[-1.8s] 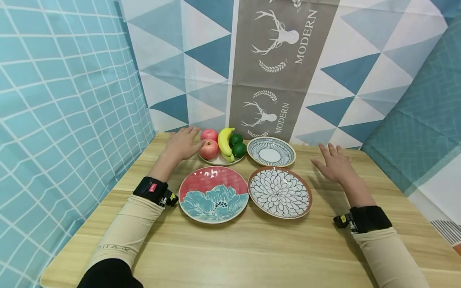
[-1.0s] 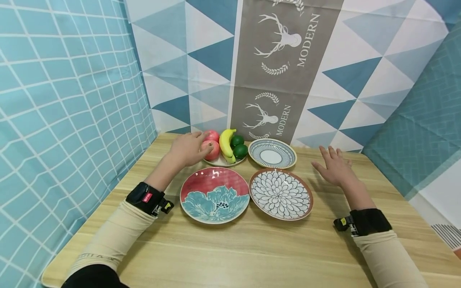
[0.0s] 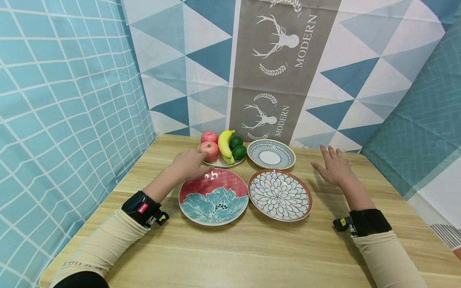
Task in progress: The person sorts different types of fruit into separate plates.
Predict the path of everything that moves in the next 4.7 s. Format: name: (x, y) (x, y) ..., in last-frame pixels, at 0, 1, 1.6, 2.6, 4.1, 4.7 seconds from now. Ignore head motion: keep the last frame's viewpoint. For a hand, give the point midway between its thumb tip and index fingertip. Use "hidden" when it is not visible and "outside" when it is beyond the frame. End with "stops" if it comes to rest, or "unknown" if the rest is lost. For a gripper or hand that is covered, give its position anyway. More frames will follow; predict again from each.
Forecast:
left hand: (205, 165) (201, 176) (200, 176) (196, 182) stops

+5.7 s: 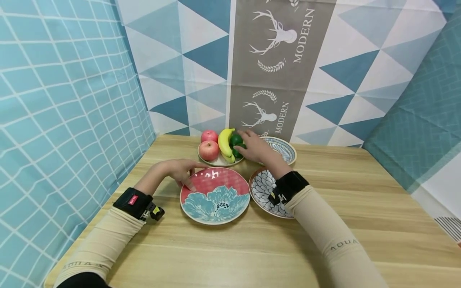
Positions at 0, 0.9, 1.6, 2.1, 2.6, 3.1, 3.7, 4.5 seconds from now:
green lime: (238, 152) (238, 149) (237, 150) (237, 150) (241, 148) (234, 151) (217, 162) (203, 188)
right hand: (231, 138) (231, 150) (231, 151) (231, 150) (235, 149) (226, 153) (208, 167) (193, 193)

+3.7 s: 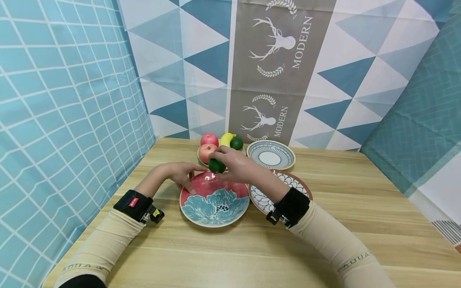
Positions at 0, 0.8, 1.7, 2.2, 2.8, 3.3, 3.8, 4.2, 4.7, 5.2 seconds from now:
green lime: (217, 165) (203, 191) (199, 200) stops
right hand: (208, 169) (193, 195) (189, 204) (185, 205) (189, 192) (197, 176) (207, 159) (218, 149) (229, 145) (235, 144)

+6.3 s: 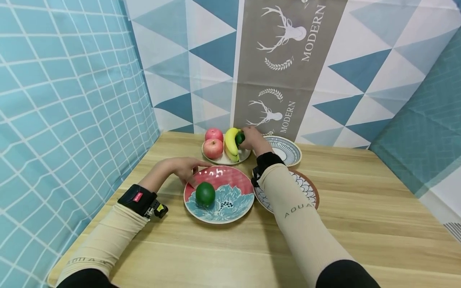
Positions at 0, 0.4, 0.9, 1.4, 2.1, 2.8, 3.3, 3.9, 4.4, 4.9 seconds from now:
green lime: (240, 138) (240, 139) (240, 137) (238, 138) (239, 138) (240, 136) (249, 131) (253, 126) (252, 121) (250, 124)
right hand: (237, 138) (236, 135) (235, 135) (235, 136) (236, 138) (237, 135) (244, 130) (248, 126) (245, 119) (243, 124)

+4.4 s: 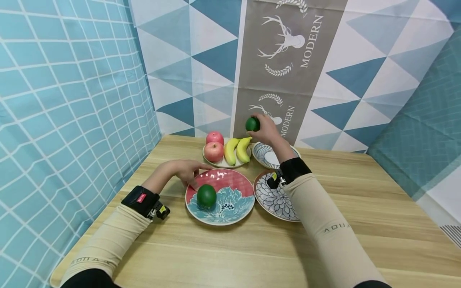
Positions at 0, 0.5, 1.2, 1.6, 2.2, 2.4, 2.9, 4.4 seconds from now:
green lime: (253, 125) (250, 128) (243, 137) (237, 151) (231, 173) (228, 183) (226, 198) (224, 202)
right hand: (246, 123) (243, 127) (236, 138) (230, 153) (224, 179) (221, 187) (218, 204) (223, 204)

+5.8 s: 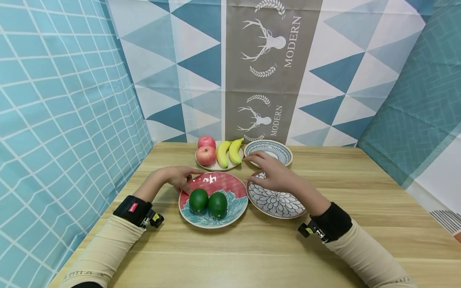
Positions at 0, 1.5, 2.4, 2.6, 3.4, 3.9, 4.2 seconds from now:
left hand: (194, 185) (194, 185) (195, 185) (195, 185) (195, 174) (217, 147) (229, 142)
right hand: (242, 171) (284, 168) (284, 178) stops

